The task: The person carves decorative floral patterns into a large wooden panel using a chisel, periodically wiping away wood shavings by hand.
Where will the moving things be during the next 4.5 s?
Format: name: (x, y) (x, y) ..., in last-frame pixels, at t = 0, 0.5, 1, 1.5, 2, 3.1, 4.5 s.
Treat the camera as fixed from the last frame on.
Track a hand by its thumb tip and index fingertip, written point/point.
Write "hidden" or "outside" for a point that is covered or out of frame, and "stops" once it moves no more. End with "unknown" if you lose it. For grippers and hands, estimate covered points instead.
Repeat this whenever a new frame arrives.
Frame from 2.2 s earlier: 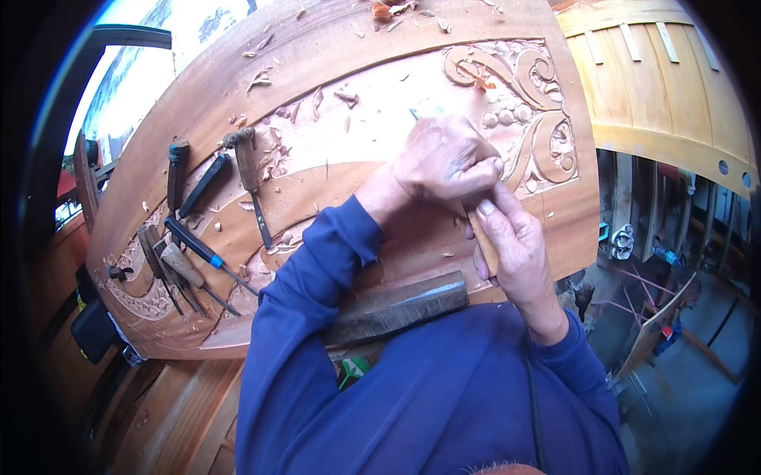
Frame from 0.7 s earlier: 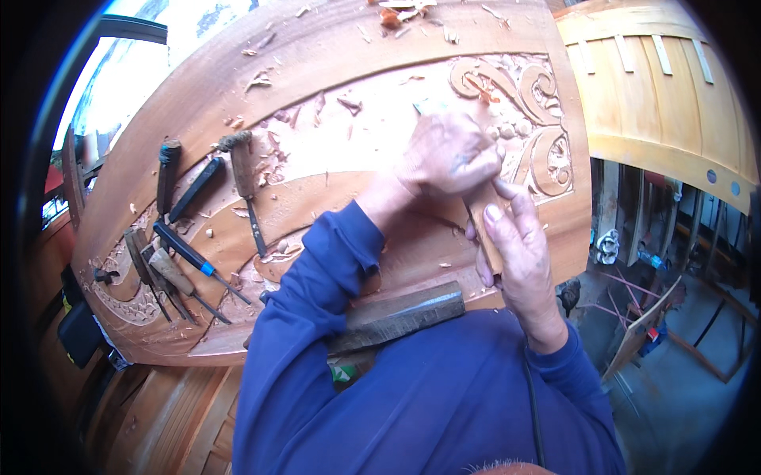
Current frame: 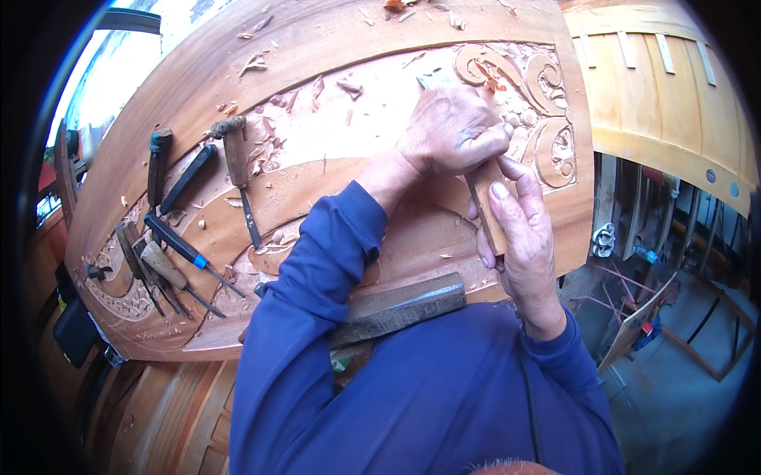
wide flat chisel with wooden handle: (468, 160) (477, 153) (481, 183) (462, 206) (464, 200) (462, 187) (472, 166)
left hand: (507, 138)/(476, 143) (507, 125)/(485, 130) (530, 196)/(506, 179) (494, 195)/(467, 195) (496, 178)/(469, 184) (485, 164)/(485, 159) (486, 148)/(498, 139)
right hand: (501, 195)/(494, 164) (505, 178)/(496, 145) (516, 224)/(504, 189) (485, 234)/(476, 199) (493, 227)/(480, 193) (485, 207)/(479, 171) (494, 197)/(486, 157)

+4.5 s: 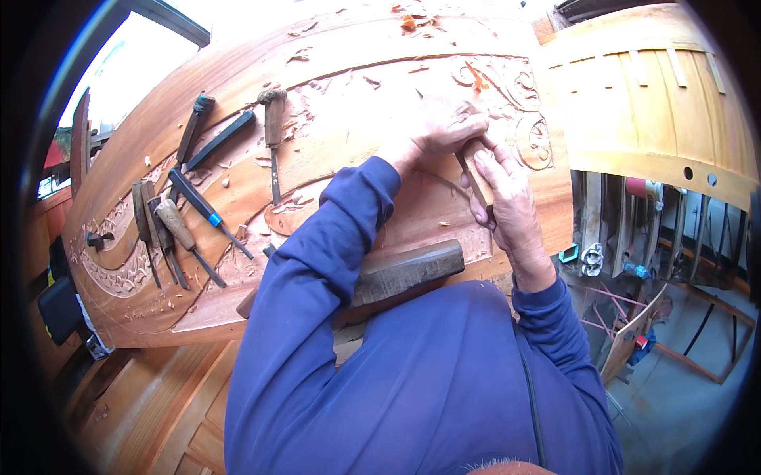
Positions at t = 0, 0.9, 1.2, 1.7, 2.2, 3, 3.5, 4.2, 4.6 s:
wide flat chisel with wooden handle: (463, 146) (465, 146) (470, 137) (449, 145) (450, 138) (551, 175) (557, 178) (540, 191) (541, 192)
left hand: (473, 136)/(483, 128) (479, 143)/(481, 136) (490, 123)/(487, 125) (468, 124)/(455, 133) (469, 126)/(462, 123) (354, 32)/(373, 20) (352, 29)/(367, 15) (365, 40)/(369, 30) (419, 157)/(402, 117)
right hand: (480, 159)/(473, 136) (487, 159)/(480, 140) (490, 147)/(483, 128) (471, 157)/(463, 138) (470, 147)/(464, 130) (546, 210)/(557, 184) (553, 211)/(565, 191) (554, 223)/(556, 195) (553, 230)/(545, 199)

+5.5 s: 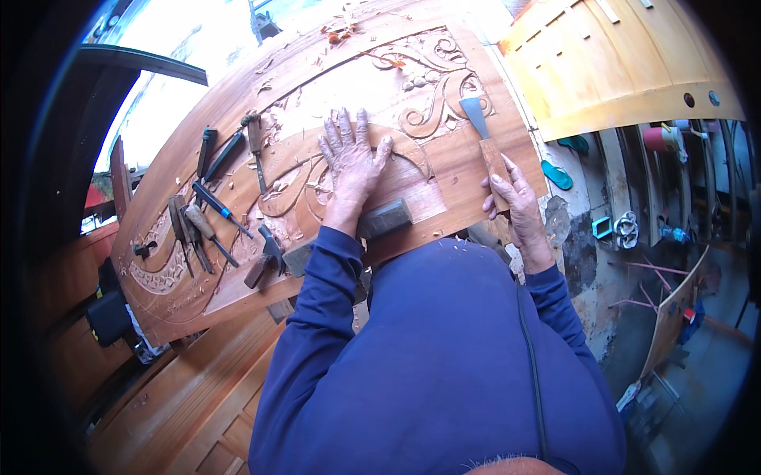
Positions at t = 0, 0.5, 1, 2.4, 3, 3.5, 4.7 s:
wide flat chisel with wooden handle: (489, 147) (442, 168) (428, 157) (427, 149) (427, 156) (428, 151) (427, 148)
left hand: (389, 143)/(360, 111) (439, 166)/(443, 142) (444, 141)/(448, 150) (445, 132)/(451, 142) (440, 131)/(441, 148) (443, 127)/(442, 147) (438, 121)/(436, 142)
right hand: (496, 178)/(497, 158) (455, 192)/(459, 170) (431, 167)/(442, 157) (433, 158)/(441, 148) (454, 169)/(445, 156) (471, 155)/(447, 152) (464, 162)/(447, 164)

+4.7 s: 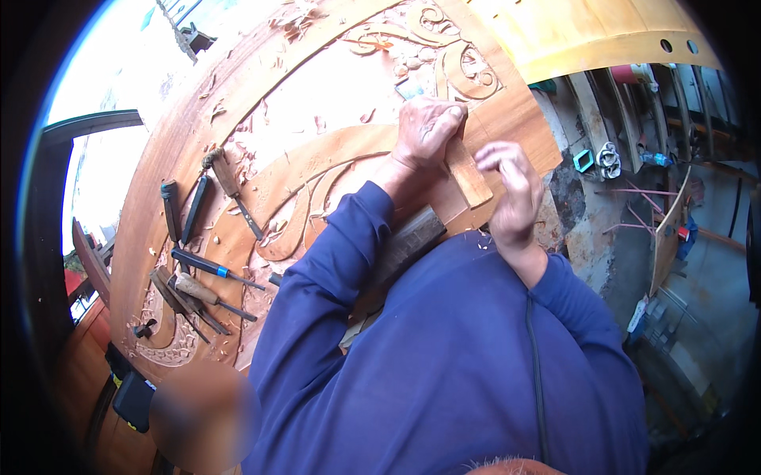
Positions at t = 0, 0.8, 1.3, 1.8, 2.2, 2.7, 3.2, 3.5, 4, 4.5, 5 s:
wide flat chisel with wooden handle: (449, 145) (457, 153) (448, 147) (458, 145) (459, 139) (453, 144) (457, 134) (454, 128) (458, 132) (454, 133) (449, 129)
left hand: (461, 114)/(454, 134) (481, 126)/(468, 134) (465, 114)/(454, 133) (463, 113)/(451, 129) (463, 108)/(450, 126) (463, 116)/(449, 131) (470, 108)/(462, 127) (466, 105)/(456, 121) (470, 108)/(462, 124) (465, 108)/(454, 126) (461, 108)/(450, 125)
right hand: (506, 162)/(483, 164) (475, 162)/(467, 146) (473, 146)/(461, 135) (523, 148)/(494, 149) (523, 138)/(495, 142) (542, 157)/(519, 157) (488, 150)/(479, 135) (479, 149)/(470, 140) (487, 147)/(476, 131) (477, 150)/(465, 137) (474, 144)/(463, 132)

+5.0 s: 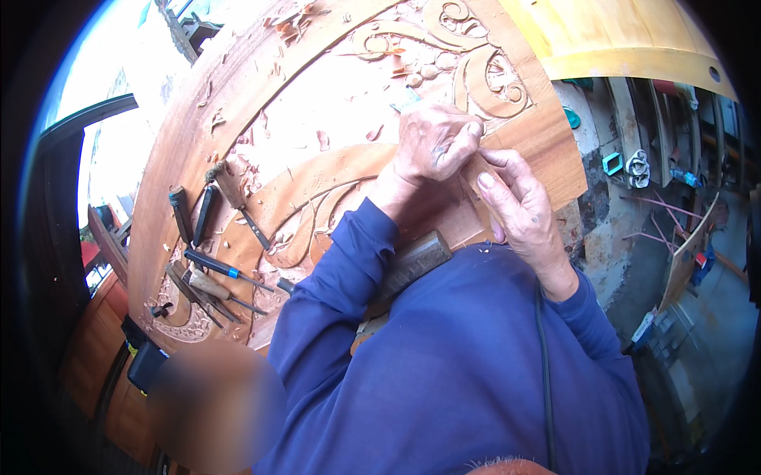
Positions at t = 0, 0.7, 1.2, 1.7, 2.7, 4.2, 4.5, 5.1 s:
wide flat chisel with wooden handle: (461, 154) (441, 134) (510, 159) (435, 176) (491, 202) (352, 70) (360, 64) (360, 79)
left hand: (478, 131)/(464, 146) (468, 129)/(464, 122) (356, 115)/(338, 83) (457, 168)/(463, 158) (518, 191)/(500, 185) (228, 93)/(236, 51) (235, 57)/(254, 13) (278, 27)/(262, 12)
right hand: (486, 178)/(477, 158) (466, 171)/(463, 136) (529, 202)/(534, 166) (455, 210)/(455, 164) (550, 239)/(545, 171) (296, 12)/(289, 33) outside/(299, 22) (306, 8)/(291, 24)

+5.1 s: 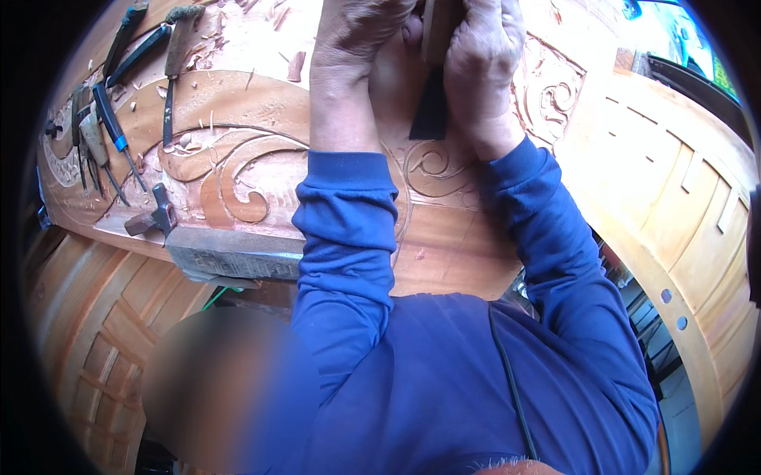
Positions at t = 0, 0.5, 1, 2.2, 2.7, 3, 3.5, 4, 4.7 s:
wide flat chisel with wooden handle: (436, 57) (438, 61) (474, 43) (505, 69) (494, 55) (470, 69) (475, 63) (459, 80) (464, 51)
right hand: outside outside outside (577, 1)/outside (586, 13)/outside (569, 21)/outside (581, 24)/outside (568, 44)/outside (584, 27)/outside

